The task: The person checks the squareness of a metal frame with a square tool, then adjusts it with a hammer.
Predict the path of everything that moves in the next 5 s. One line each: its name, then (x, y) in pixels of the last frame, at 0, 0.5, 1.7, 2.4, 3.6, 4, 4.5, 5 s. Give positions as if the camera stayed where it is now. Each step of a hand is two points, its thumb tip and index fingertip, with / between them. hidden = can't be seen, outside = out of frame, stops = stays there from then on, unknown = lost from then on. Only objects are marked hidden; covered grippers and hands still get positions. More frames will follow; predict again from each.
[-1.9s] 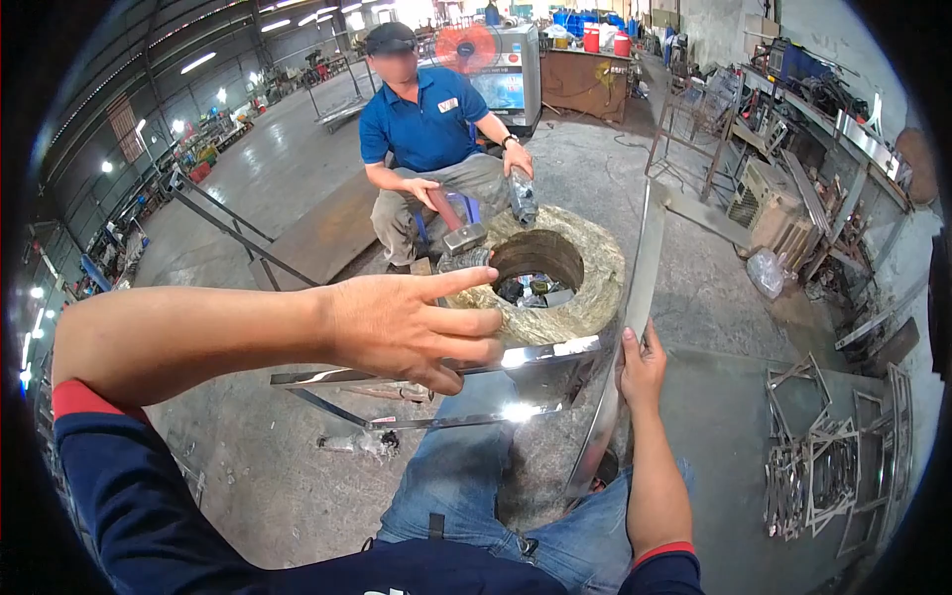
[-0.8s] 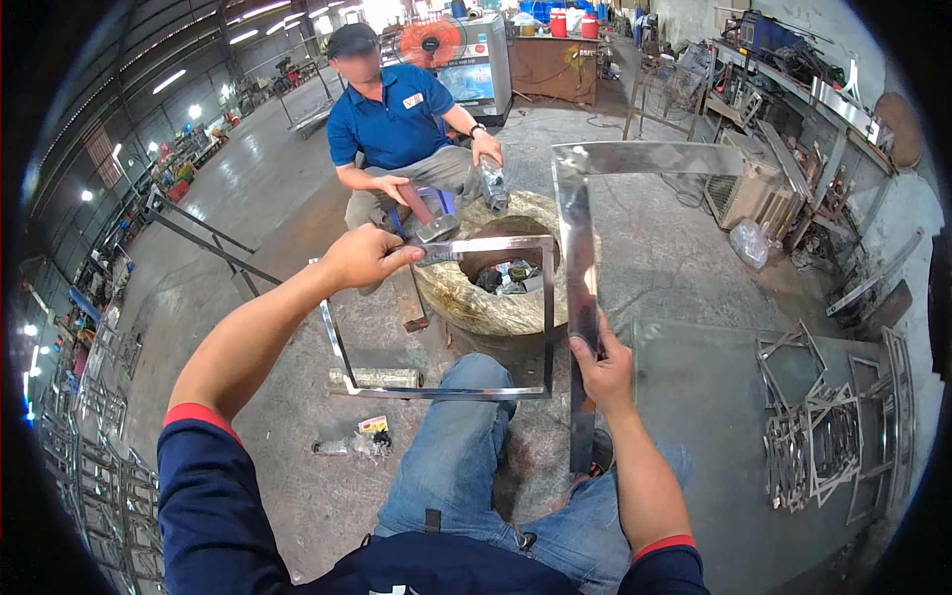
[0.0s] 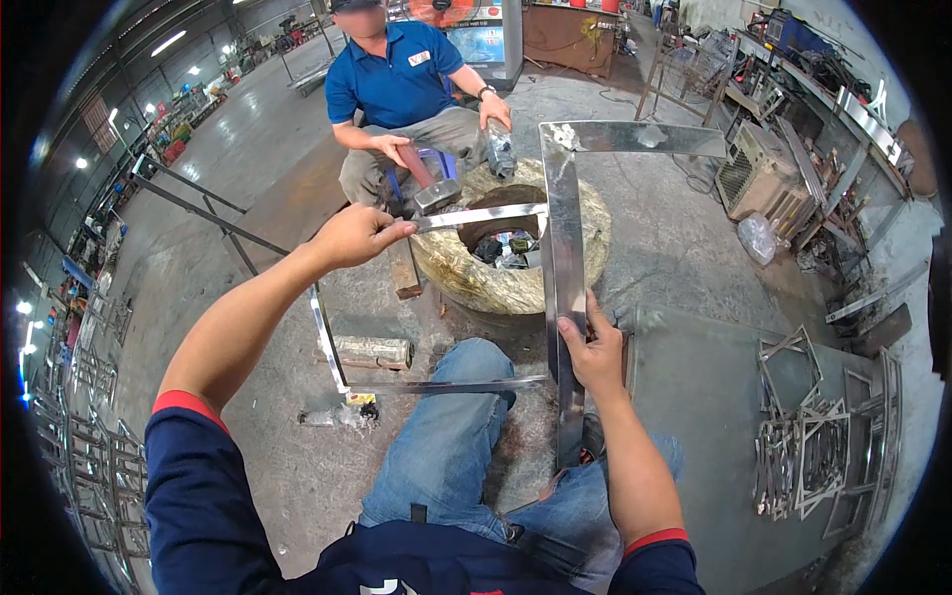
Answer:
rectangular steel tube frame: (437, 303) (435, 304) (434, 303) (321, 363) (428, 265) (417, 269) (412, 281) (346, 308)
L-shaped steel square tool: (567, 238) (557, 241) (564, 238) (676, 304) (579, 170) (569, 162) (573, 175) (517, 295)
left hand: (411, 230)/(384, 241) (408, 231)/(380, 242) (406, 229)/(374, 242) (355, 295)/(317, 284) (301, 166)/(318, 182) (305, 157)/(318, 158) (306, 159)/(320, 165) (315, 179)/(401, 206)
right hand: (564, 321)/(583, 286) (559, 324)/(578, 290) (561, 327)/(582, 287) (623, 333)/(632, 323) (565, 302)/(588, 326) (551, 309)/(569, 292) (558, 315)/(576, 292) (500, 399)/(524, 365)

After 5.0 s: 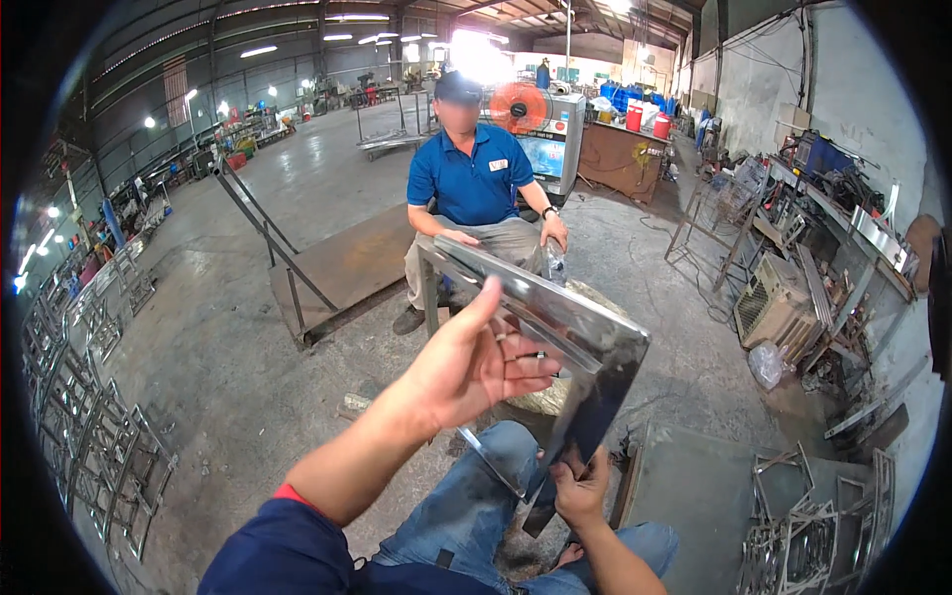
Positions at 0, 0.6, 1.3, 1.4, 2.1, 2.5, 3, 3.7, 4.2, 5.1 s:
rectangular steel tube frame: (506, 372) (499, 306) (494, 288) (497, 277) (498, 279) (485, 273) (489, 271) (489, 270) (486, 270) (495, 269)
L-shaped steel square tool: (613, 379) (722, 381) (688, 533) (693, 535) (709, 496) stops
left hand: (510, 289)/(552, 319) (515, 219)/(496, 223) (447, 273)/(428, 286) (452, 269)/(433, 282) (468, 258)/(456, 263) (449, 255)/(443, 259) (451, 254)/(445, 258) (447, 252)/(440, 258) (442, 254)/(436, 259) (454, 252)/(450, 255)
right hand: (554, 463)/(574, 441) (691, 406)/(689, 409) (686, 510)/(676, 522) (688, 515)/(685, 531) (528, 266)/(538, 282) (517, 252)/(530, 267) (523, 253)/(532, 266) (521, 251)/(531, 266) (517, 250)/(529, 264) (533, 261)/(537, 267)

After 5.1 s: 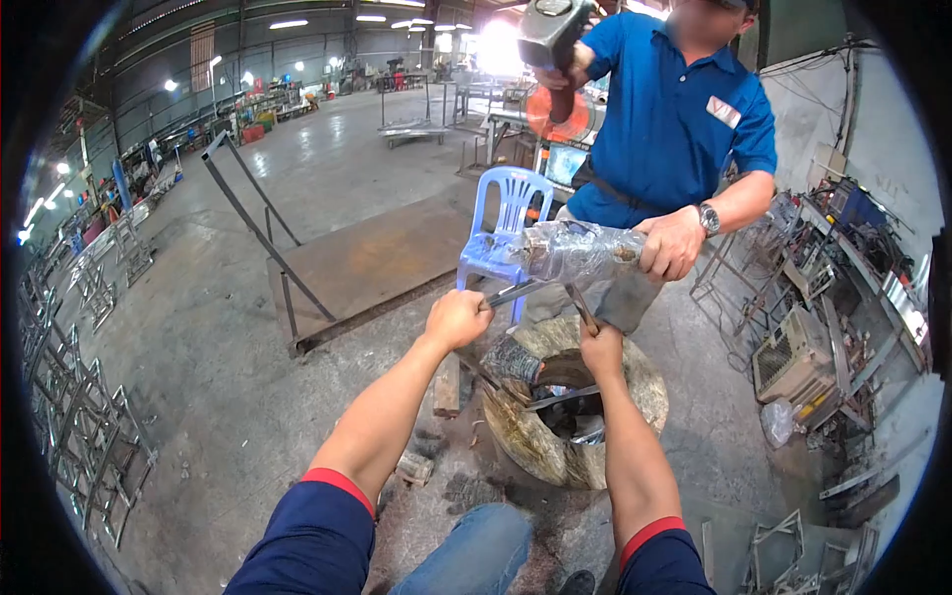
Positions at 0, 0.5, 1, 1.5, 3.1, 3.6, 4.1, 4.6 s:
rectangular steel tube frame: (535, 336) (493, 507) outside (518, 590) (566, 558) (576, 569) (579, 584) outside
L-shaped steel square tool: (708, 556) (708, 556) (673, 592) (742, 560) (665, 435) (679, 443) (702, 448) (690, 450)
left hand: (487, 312)/(480, 314) (455, 410)/(440, 403) (500, 589)/(507, 539) (390, 498)/(416, 465) (512, 436)/(516, 439) (520, 456)/(526, 452) (542, 481)/(549, 465) (478, 557)/(545, 506)
right hand: (581, 328)/(584, 334) (688, 512)/(712, 508) outside outside (651, 562)/(655, 540) (652, 575)/(658, 548) (649, 580)/(668, 554) (646, 574)/(659, 558)

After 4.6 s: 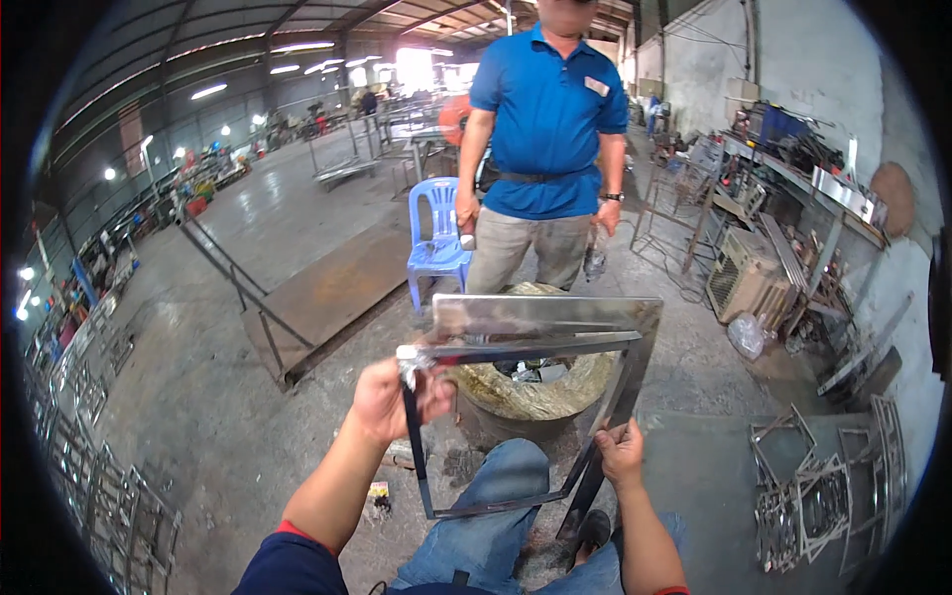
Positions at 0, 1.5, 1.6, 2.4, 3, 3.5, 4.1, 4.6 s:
rectangular steel tube frame: (509, 424) (547, 397) (526, 391) (530, 384) (521, 377) (504, 369) (468, 293) (469, 285)
L-shaped steel square tool: (637, 357) (717, 354) (706, 350) (671, 339) (644, 327) (744, 339) (702, 528) (687, 497)
left hand: (408, 362)/(448, 331) (505, 344)/(499, 304) (455, 322)/(438, 295) (459, 306)/(450, 277) (455, 262)/(464, 266) (437, 317)/(432, 299) (452, 258)/(434, 255) (449, 265)/(433, 271)
right hand: (596, 434)/(609, 425) (633, 422)/(641, 401) (623, 422)/(632, 400) (604, 418)/(616, 397) (603, 401)/(614, 378) (706, 401)/(714, 394) (687, 549)/(701, 552) (592, 337)/(604, 317)

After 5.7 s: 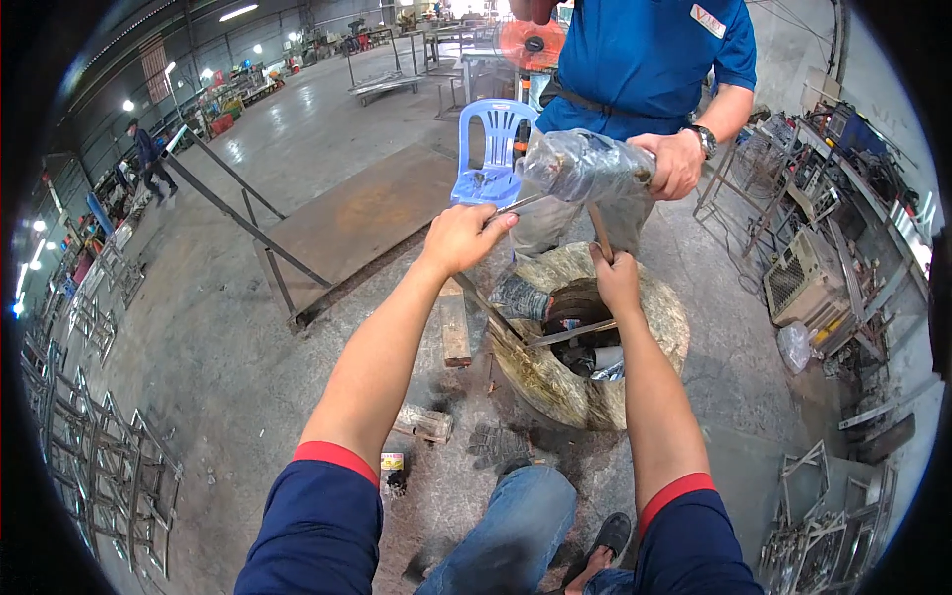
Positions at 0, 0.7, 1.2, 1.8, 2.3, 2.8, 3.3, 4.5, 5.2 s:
rectangular steel tube frame: (543, 265) (534, 268) (582, 358) (622, 566) (612, 568) (617, 571) (587, 550) (640, 485) (651, 489)
L-shaped steel square tool: (733, 564) (733, 564) (733, 564) (733, 564) (733, 564) outside outside (742, 349) (754, 369)
left hand: (514, 219)/(486, 230) (503, 223)/(474, 234) (544, 306)/(501, 255) (352, 478)/(418, 450) (493, 486)/(499, 441) (398, 464)/(454, 422) (345, 375)/(413, 391) (506, 391)/(490, 401) (517, 390)/(513, 373)
right hand: (594, 246)/(602, 268) (588, 249)/(594, 268) (667, 341)/(665, 375) (747, 530)/(759, 525) outside outside outside (695, 494)/(693, 498) (687, 502)/(691, 496)

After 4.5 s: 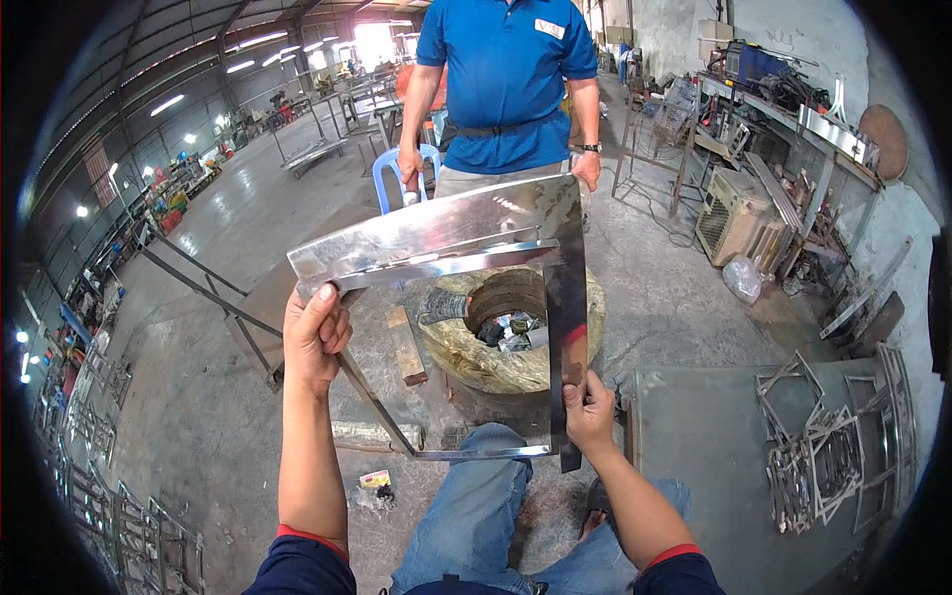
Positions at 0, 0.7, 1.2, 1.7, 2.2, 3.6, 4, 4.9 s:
rectangular steel tube frame: (454, 354) (466, 357) (463, 356) (461, 356) (447, 362) (486, 401) (472, 393) (478, 373)
L-shaped steel square tool: (565, 260) (587, 273) (586, 266) (578, 264) (596, 267) (661, 256) (626, 264) (611, 272)
left hand: (326, 285)/(329, 299) (326, 279)/(335, 281) (344, 263)/(347, 278) (343, 260)/(349, 270) (306, 277)/(342, 283) (418, 341)/(410, 290) (332, 304)/(336, 261) (351, 273)/(355, 260)
right hand: (562, 385)/(577, 397) (564, 397)/(577, 397) (558, 396)/(570, 375) (556, 393)/(564, 371) (562, 398)/(572, 382) (617, 392)/(607, 390) (588, 404)/(588, 393) (577, 407)/(582, 391)

